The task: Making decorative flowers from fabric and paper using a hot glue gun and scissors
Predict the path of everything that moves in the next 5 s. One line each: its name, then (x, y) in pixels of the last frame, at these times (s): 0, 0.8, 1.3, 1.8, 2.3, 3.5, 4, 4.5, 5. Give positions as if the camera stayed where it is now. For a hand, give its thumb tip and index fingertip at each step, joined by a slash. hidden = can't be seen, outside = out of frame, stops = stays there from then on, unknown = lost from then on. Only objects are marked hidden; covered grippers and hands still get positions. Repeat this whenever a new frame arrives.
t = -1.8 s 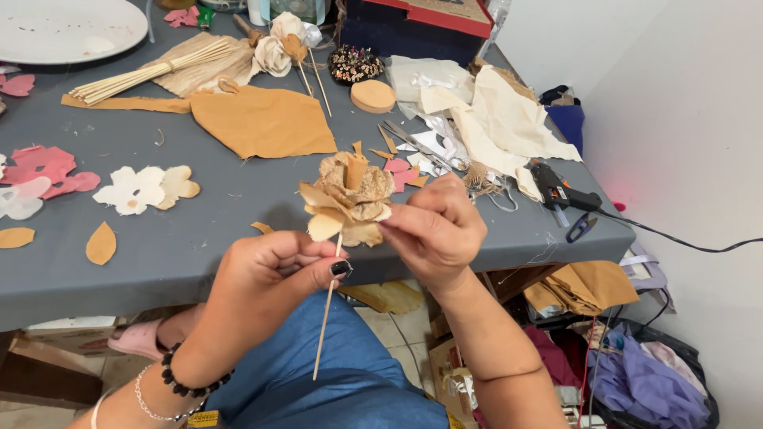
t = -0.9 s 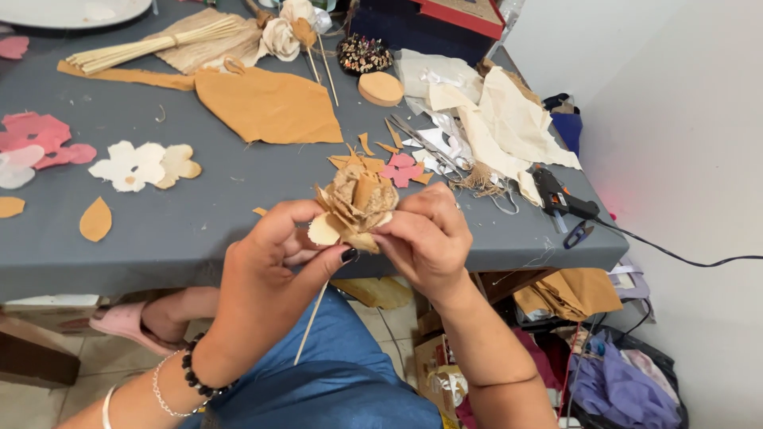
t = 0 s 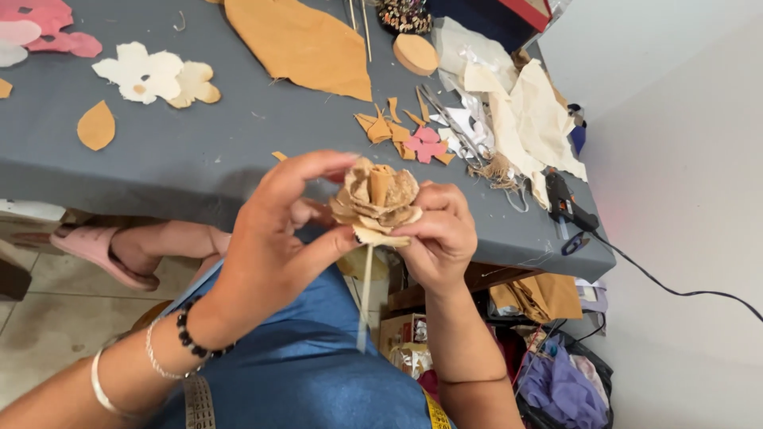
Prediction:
tan fabric flower on a wooden stick: (377, 205) (359, 203) (360, 212) (366, 224) (362, 323) (311, 347) (311, 349) (313, 341) (319, 349)
left hand: (357, 234)/(351, 168) (358, 210)/(373, 184) (370, 255)/(384, 193) (353, 246)/(371, 207) (348, 346)/(362, 336) (292, 387)/(306, 383) (298, 382)/(307, 379) stops
right hand: (390, 236)/(396, 226) (381, 243)/(374, 232) (378, 239)/(387, 229) (387, 239)/(409, 221) (350, 296)/(324, 281) (330, 337)/(312, 336) (330, 340)/(328, 339) (345, 342)/(334, 339) (323, 359)/(300, 346)

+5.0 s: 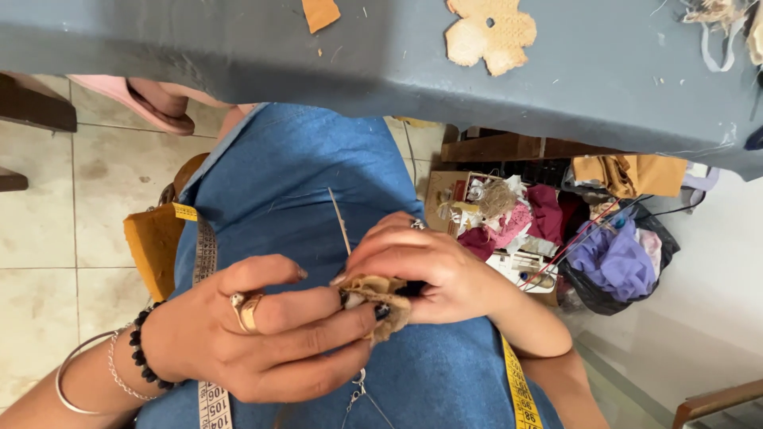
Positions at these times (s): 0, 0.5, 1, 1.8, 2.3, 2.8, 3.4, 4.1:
tan fabric flower on a wooden stick: (374, 303) (391, 304) (390, 255) (391, 274) (382, 249) (372, 207) (364, 186) (313, 182)
left hand: (345, 360)/(361, 345) (368, 338)/(374, 335) (356, 267)/(367, 233) (375, 276)/(380, 259) (372, 262)/(382, 221) (341, 219)/(357, 191) (347, 207)/(366, 177) (294, 206)/(310, 182)
right hand: (379, 316)/(348, 282) (383, 321)/(369, 254) (401, 288)/(412, 231) (400, 285)/(404, 271) (399, 248)/(403, 217) (355, 231)/(360, 174) (386, 191)/(390, 169) (336, 223)/(340, 184)

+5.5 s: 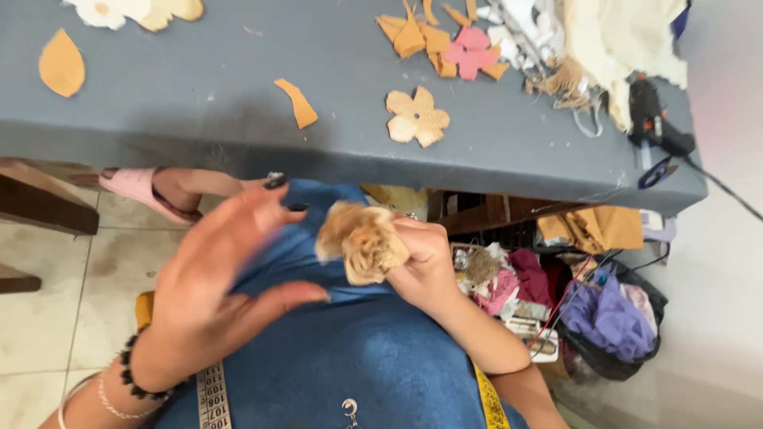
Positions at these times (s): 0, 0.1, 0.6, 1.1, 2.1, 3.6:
tan fabric flower on a wooden stick: (361, 242) (357, 236) (327, 260) (317, 231) (322, 226) (534, 66)
left hand: (319, 296)/(294, 228) (327, 286)/(300, 211) (317, 258)/(317, 247) (309, 254)/(302, 259) (309, 243)/(304, 250) (183, 240)/(168, 221)
right hand: (363, 252)/(366, 260) (354, 246)/(362, 251) (345, 252)/(348, 237) (355, 254)/(351, 254) (343, 264)/(354, 252) (409, 167)/(412, 154)

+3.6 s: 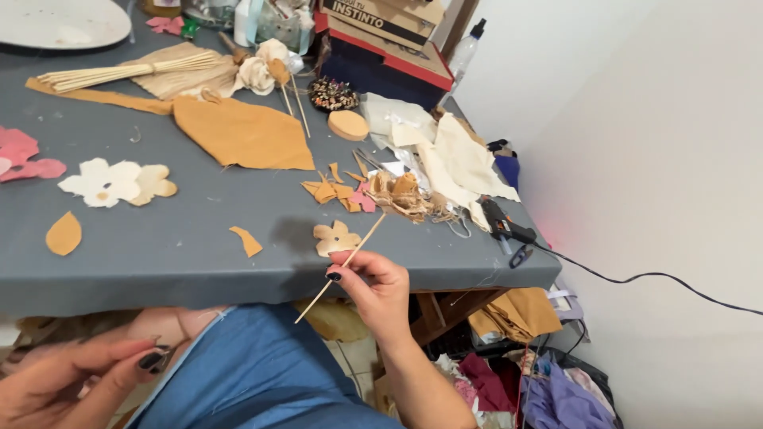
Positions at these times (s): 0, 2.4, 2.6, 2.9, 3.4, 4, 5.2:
tan fabric flower on a wooden stick: (397, 197) (455, 333) (453, 334) (447, 334) (454, 254) (369, 228) outside
right hand: (333, 270)/(335, 261) (422, 333)/(430, 333) (423, 333)/(431, 333) (418, 336)/(422, 335) (381, 301)/(384, 300) (295, 292)/(305, 288) (217, 180)/(217, 169)

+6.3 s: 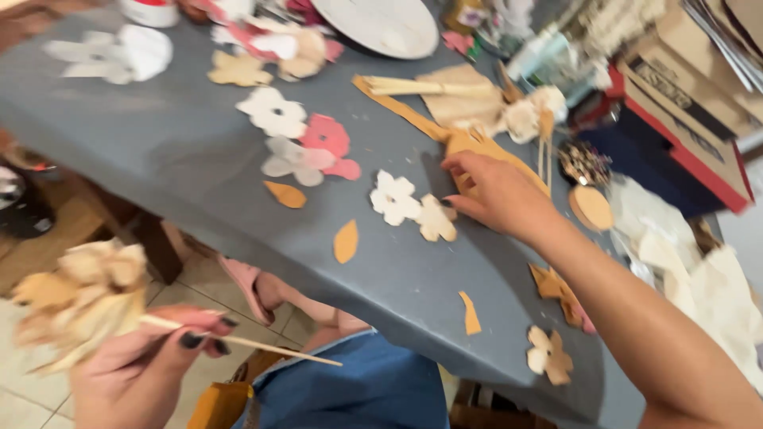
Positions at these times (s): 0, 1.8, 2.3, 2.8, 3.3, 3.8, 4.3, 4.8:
tan fabric flower on a wooden stick: (89, 307) hidden (239, 386) (529, 323) (513, 275) stops
tan flower cutout with a center hole: (550, 355) (550, 355) (544, 352) (585, 363) (590, 379) (595, 351) (585, 335) (586, 332)
metal scissors: (601, 274) (601, 274) (601, 274) (601, 274) (601, 274) (601, 274) (592, 262) (708, 259)
frayed burlap scrap: (676, 367) (676, 367) (676, 367) (676, 367) (676, 367) (676, 367) (676, 367) (721, 387)
right hand: (445, 198)/(447, 177) (612, 358)/(609, 343) (560, 356)/(573, 347) (610, 371)/(611, 361) (624, 391)/(618, 375) (726, 361)/(701, 360) (631, 320)/(634, 303) (712, 284)/(703, 291)

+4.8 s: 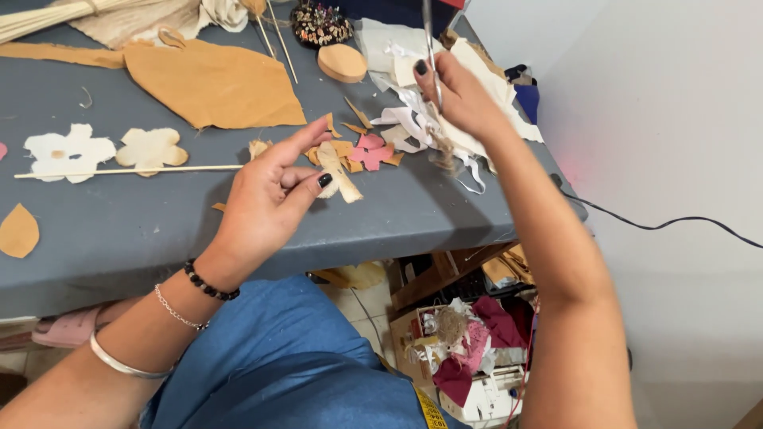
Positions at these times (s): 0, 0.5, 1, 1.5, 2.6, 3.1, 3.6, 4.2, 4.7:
tan flower cutout with a center hole: (337, 174) (367, 168) (397, 161) (439, 203) (452, 158) (498, 176) (431, 209) (396, 213) (397, 219)
metal scissors: (433, 60) (431, 107) (470, 114) (506, 95) (523, 127) (590, 167) (520, 184) (387, 256) (388, 260)
frayed burlap scrap: (444, 153) (420, 190) (430, 185) (403, 155) (432, 171) stops
left hand: (319, 180)/(324, 119) (354, 157)/(355, 121) (393, 160)/(387, 119) (424, 188)/(432, 191) (436, 200)/(443, 172) (474, 168)/(470, 143) (416, 212)/(423, 191) (370, 218)/(376, 201) (368, 226)/(374, 208)
right hand: (413, 75)/(427, 88) (365, 154)/(386, 138) (403, 143)/(420, 135) (527, 88)/(477, 109) (462, 143)/(469, 152) (508, 164)/(511, 174) (438, 199)/(440, 196) (378, 304)/(366, 298) (375, 305)/(370, 302)

